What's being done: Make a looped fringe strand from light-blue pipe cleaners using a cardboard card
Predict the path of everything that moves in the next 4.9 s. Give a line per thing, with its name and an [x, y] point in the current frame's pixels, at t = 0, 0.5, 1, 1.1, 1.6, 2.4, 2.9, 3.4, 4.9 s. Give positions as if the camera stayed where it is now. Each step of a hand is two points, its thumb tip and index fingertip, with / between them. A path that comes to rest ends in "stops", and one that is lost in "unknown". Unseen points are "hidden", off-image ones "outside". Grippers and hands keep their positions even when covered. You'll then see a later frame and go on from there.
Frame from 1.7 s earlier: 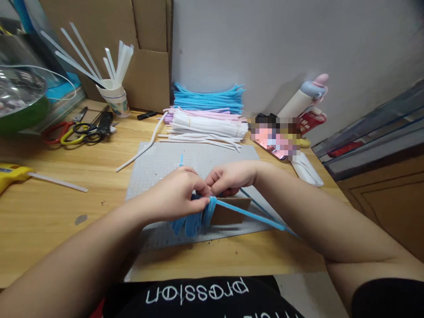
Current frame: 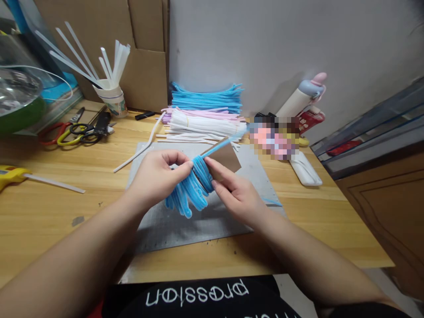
brown cardboard card: [224, 159] [223, 159] [219, 158] [220, 157] [220, 162] [225, 203] [212, 197] [211, 193] [231, 210]
light-blue looped fringe strand: [188, 192] [189, 191] [186, 187] [187, 186] [183, 188] [184, 215] [185, 206] [184, 204] [182, 219]
left hand: [195, 164]/[191, 170] [197, 165]/[192, 172] [192, 161]/[188, 166] [191, 160]/[187, 165] [191, 158]/[186, 163] [198, 190]/[198, 195] [196, 182]/[194, 187] [196, 179]/[192, 183] [196, 195]/[194, 200]
right hand: [215, 184]/[205, 160] [215, 186]/[201, 163] [215, 180]/[215, 184] [216, 182]/[217, 189] [212, 192]/[213, 203] [213, 187]/[221, 186] [215, 179]/[217, 185] [213, 175]/[214, 180] [213, 210]/[213, 209]

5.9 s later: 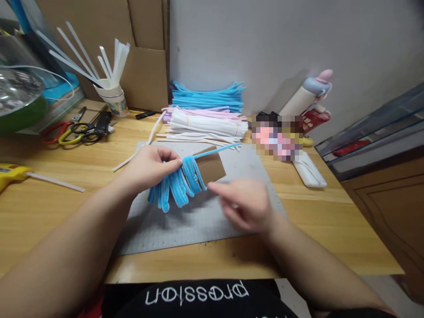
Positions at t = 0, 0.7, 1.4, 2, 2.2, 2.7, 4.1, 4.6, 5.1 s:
brown cardboard card: [209, 169] [212, 168] [223, 149] [208, 195] [213, 198] stops
light-blue looped fringe strand: [176, 185] [175, 187] [182, 169] [153, 189] [147, 196] stops
small bunch of light-blue pipe cleaners: hidden hidden hidden hidden hidden hidden [198, 143] [198, 140] [214, 149]
left hand: [184, 163]/[180, 168] [184, 162]/[180, 167] [184, 168]/[184, 169] [184, 208]/[188, 204] [204, 195]/[210, 177] [204, 188]/[214, 177] [205, 190]/[212, 181] stops
right hand: [226, 195]/[216, 184] [205, 204]/[197, 189] [227, 161]/[221, 174] [221, 187]/[207, 171] [221, 181]/[210, 165] [213, 106]/[205, 99] [202, 143]/[202, 144] [202, 138]/[199, 142] [205, 131]/[198, 132]

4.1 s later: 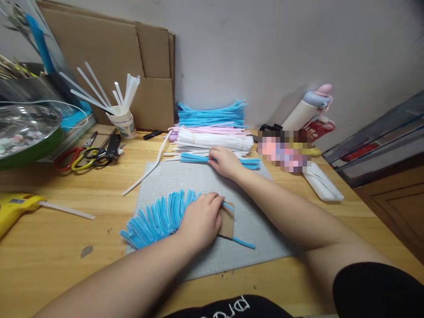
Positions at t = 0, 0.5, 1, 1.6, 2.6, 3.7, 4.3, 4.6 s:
small bunch of light-blue pipe cleaners: [207, 160] [207, 157] [223, 166] stops
light-blue pipe cleaner: hidden hidden [207, 149] [223, 162] stops
left hand: [218, 211]/[225, 201] [219, 211]/[225, 202] [219, 211]/[225, 202] [225, 208]/[231, 201] [226, 201]/[224, 197] [222, 202]/[225, 201] stops
right hand: [211, 161]/[210, 161] [211, 156]/[208, 159] [213, 149]/[207, 150] [234, 188]/[227, 179] [232, 202]/[227, 202] [231, 202]/[226, 202] stops

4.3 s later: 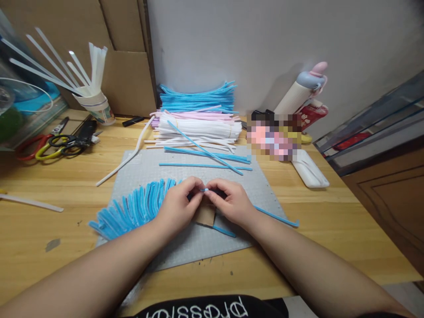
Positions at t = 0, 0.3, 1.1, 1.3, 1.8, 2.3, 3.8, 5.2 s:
light-blue pipe cleaner: [256, 208] [258, 209] [299, 234] [299, 234] [282, 228] [300, 235] [260, 216] [269, 209]
left hand: [200, 193]/[204, 191] [201, 194]/[205, 194] [200, 193]/[201, 193] [199, 194]/[203, 193] [199, 192]/[204, 191] [201, 190]/[206, 187] [202, 191]/[204, 192] [206, 190]/[219, 187]
right hand: [207, 192]/[204, 192] [207, 189]/[205, 194] [207, 191]/[209, 194] [208, 189]/[210, 195] [208, 189]/[205, 195] [208, 191]/[204, 193] [202, 201]/[203, 196] [212, 191]/[207, 194]

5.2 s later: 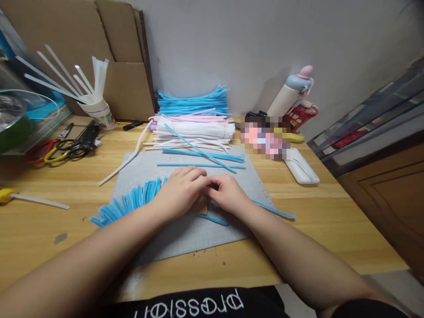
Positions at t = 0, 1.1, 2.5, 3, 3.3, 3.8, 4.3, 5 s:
light-blue pipe cleaner: [257, 203] [275, 203] [254, 233] [261, 228] [261, 230] [261, 233] [264, 208] [252, 240]
left hand: [199, 188]/[211, 184] [201, 183]/[203, 184] [205, 191]/[201, 194] [205, 191]/[204, 193] [206, 194]/[204, 197] [206, 193]/[204, 197] [204, 193]/[204, 198] [204, 189]/[204, 191]
right hand: [205, 188]/[202, 191] [204, 185]/[210, 190] [211, 189]/[211, 197] [210, 191]/[212, 194] [211, 197]/[213, 196] [213, 192]/[210, 197] [210, 202]/[214, 206] [208, 192]/[206, 196]

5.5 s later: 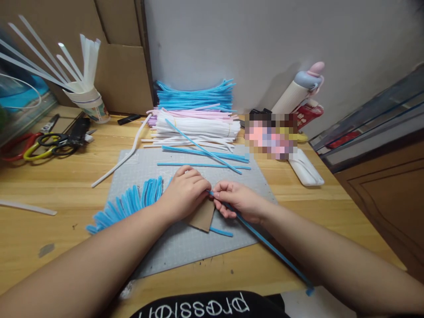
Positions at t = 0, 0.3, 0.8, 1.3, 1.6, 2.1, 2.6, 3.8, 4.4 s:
brown cardboard card: [202, 216] [203, 218] [203, 219] [202, 219] [202, 220] [201, 221] [199, 223] [202, 200] [192, 194]
light-blue pipe cleaner: [265, 241] [266, 238] [276, 242] [268, 235] [292, 222] [283, 251] [257, 187] [245, 185] [288, 191]
left hand: [209, 190]/[208, 191] [210, 190]/[208, 195] [211, 191]/[207, 195] [211, 192]/[208, 195] [210, 193]/[207, 195] [211, 192]/[206, 197] [208, 196]/[204, 201] [203, 179]/[208, 170] [233, 188]/[241, 188]
right hand: [212, 194]/[216, 195] [211, 195]/[216, 198] [215, 193]/[211, 198] [213, 197]/[213, 199] [215, 197]/[217, 203] [213, 198]/[211, 201] [215, 204]/[217, 209] [253, 192]/[249, 195] [335, 192]/[324, 192]

